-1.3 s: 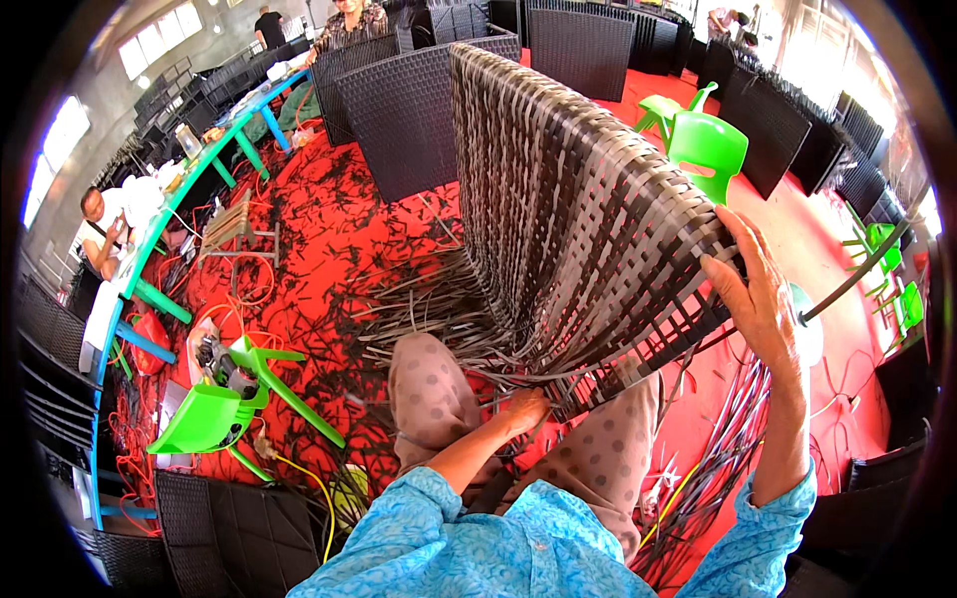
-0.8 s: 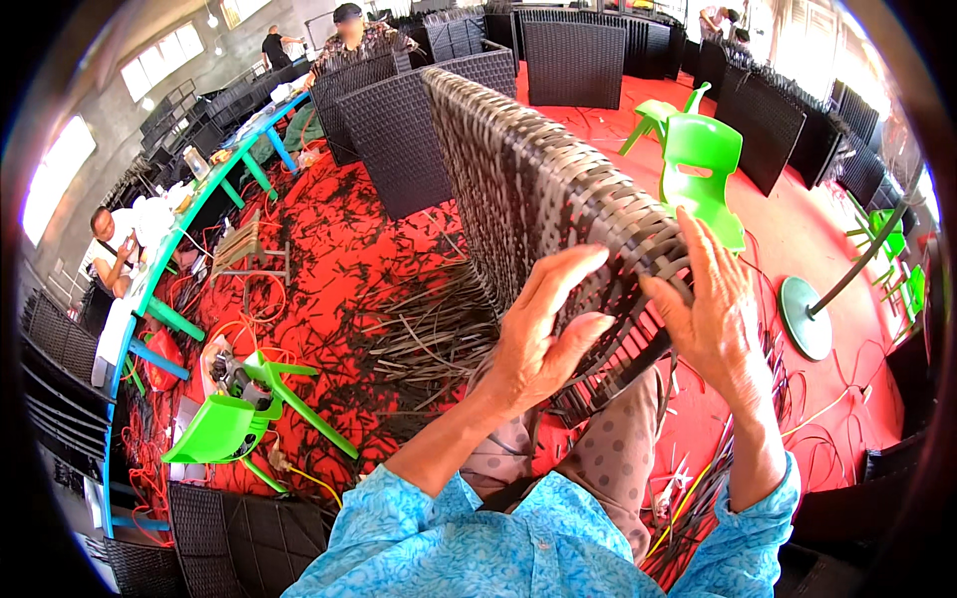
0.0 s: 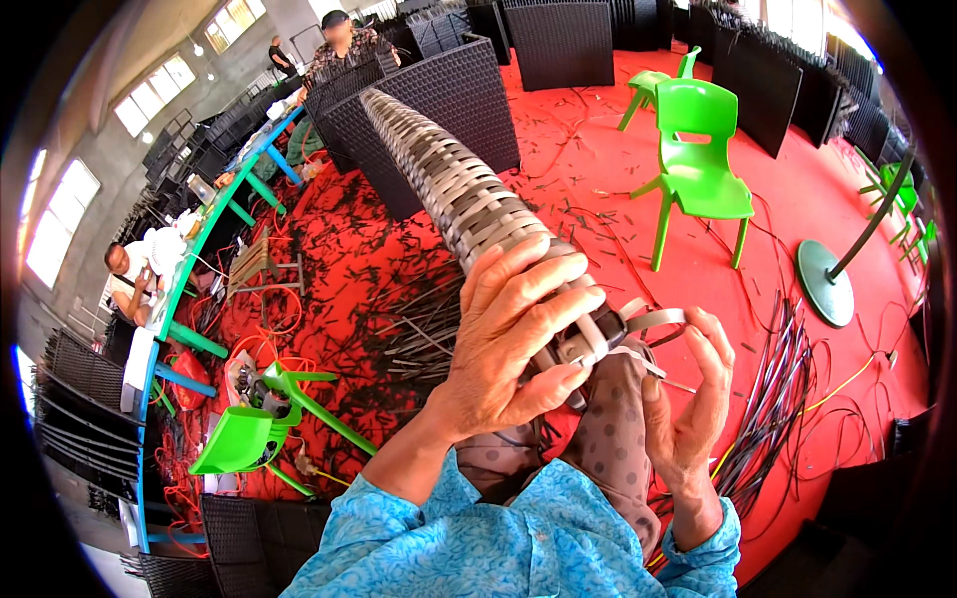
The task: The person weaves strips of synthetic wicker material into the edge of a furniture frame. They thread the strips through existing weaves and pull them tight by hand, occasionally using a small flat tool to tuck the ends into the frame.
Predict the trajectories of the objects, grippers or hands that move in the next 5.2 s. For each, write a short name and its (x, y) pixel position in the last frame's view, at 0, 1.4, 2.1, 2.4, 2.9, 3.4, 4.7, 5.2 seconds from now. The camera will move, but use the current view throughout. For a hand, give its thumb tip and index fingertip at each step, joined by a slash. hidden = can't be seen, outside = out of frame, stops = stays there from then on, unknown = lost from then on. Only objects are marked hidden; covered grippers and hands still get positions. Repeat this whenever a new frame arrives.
brown and grey woven wicker furniture frame: (478, 217) (491, 272) (495, 277) (476, 268) (454, 264) (474, 289) (432, 241) (426, 249)
long grey-brown wicker strip: hidden hidden hidden hidden hidden (513, 345) (612, 366) (647, 354)
left hand: (585, 363)/(590, 288) (524, 408)/(504, 301) (469, 323)/(471, 279) (457, 328)/(462, 295) (463, 339)/(466, 322) (471, 341)/(475, 324) (509, 351)/(489, 354) (515, 364)/(490, 350)
right hand: (645, 376)/(687, 327) (616, 359)/(601, 334) (557, 335)/(533, 331) (489, 369)/(461, 363) (487, 374)/(482, 383) (523, 332)/(545, 328) (755, 380)/(756, 392) (840, 370)/(835, 363)

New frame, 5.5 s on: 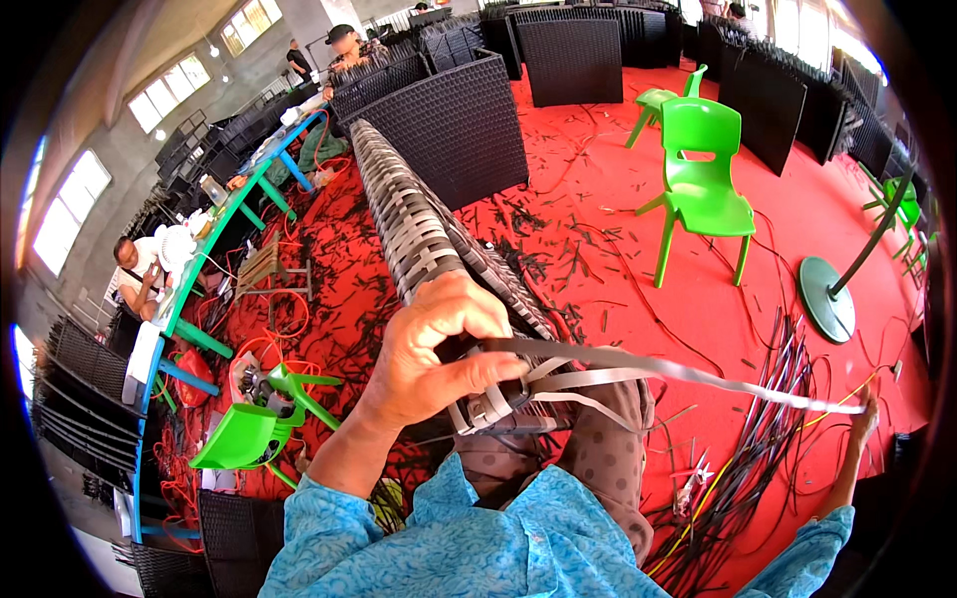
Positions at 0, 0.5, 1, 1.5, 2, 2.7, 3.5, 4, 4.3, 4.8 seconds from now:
brown and grey woven wicker furniture frame: (431, 254) (435, 256) (446, 257) (447, 262) (472, 286) stops
long grey-brown wicker strip: (658, 366) (657, 373) (633, 375) (618, 410) (597, 447) (634, 437) (586, 358) (701, 362) (685, 203) (575, 283)
left hand: (522, 365)/(491, 348) (514, 350)/(491, 340) (501, 328)/(486, 320) (465, 303)/(465, 290) (416, 269)/(439, 258) (403, 206)/(440, 208) (455, 155)/(490, 181) (463, 157)/(489, 184) (488, 173)/(500, 181) (489, 195)/(505, 184)
right hand: (868, 391)/(868, 386) (829, 431)/(826, 432) (835, 440)/(835, 432) (842, 442)/(841, 436) (843, 476)/(842, 471) (890, 354)/(886, 354) (812, 184)/(786, 168) (747, 312)/(718, 292) (776, 144)/(770, 138) (643, 287)/(620, 270)

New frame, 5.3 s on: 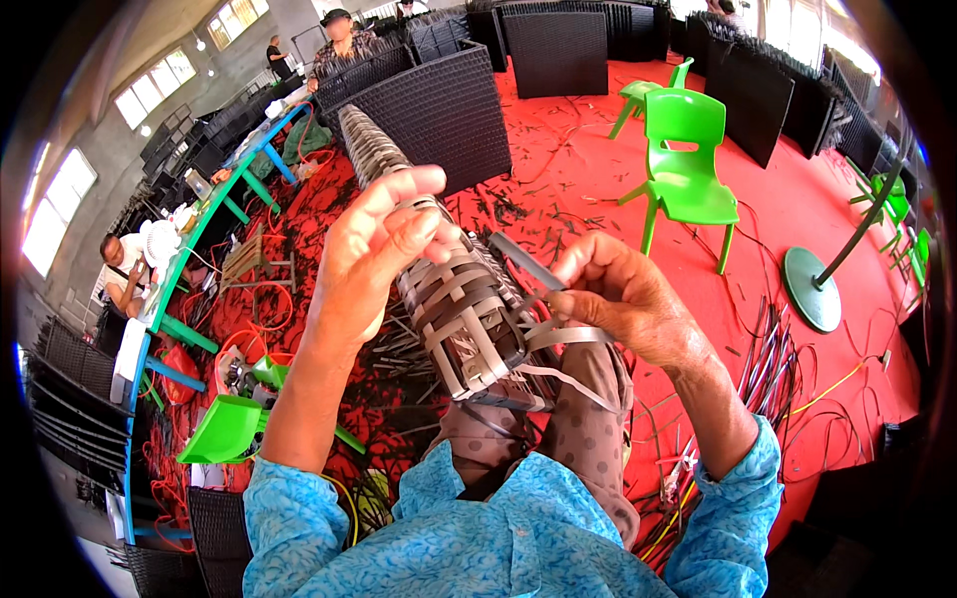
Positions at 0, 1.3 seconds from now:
long grey-brown wicker strip: (526, 262) (503, 267)
left hand: (439, 210)/(434, 164) (447, 335)/(448, 309)
right hand: (555, 296)/(554, 280) (537, 270)/(529, 279)

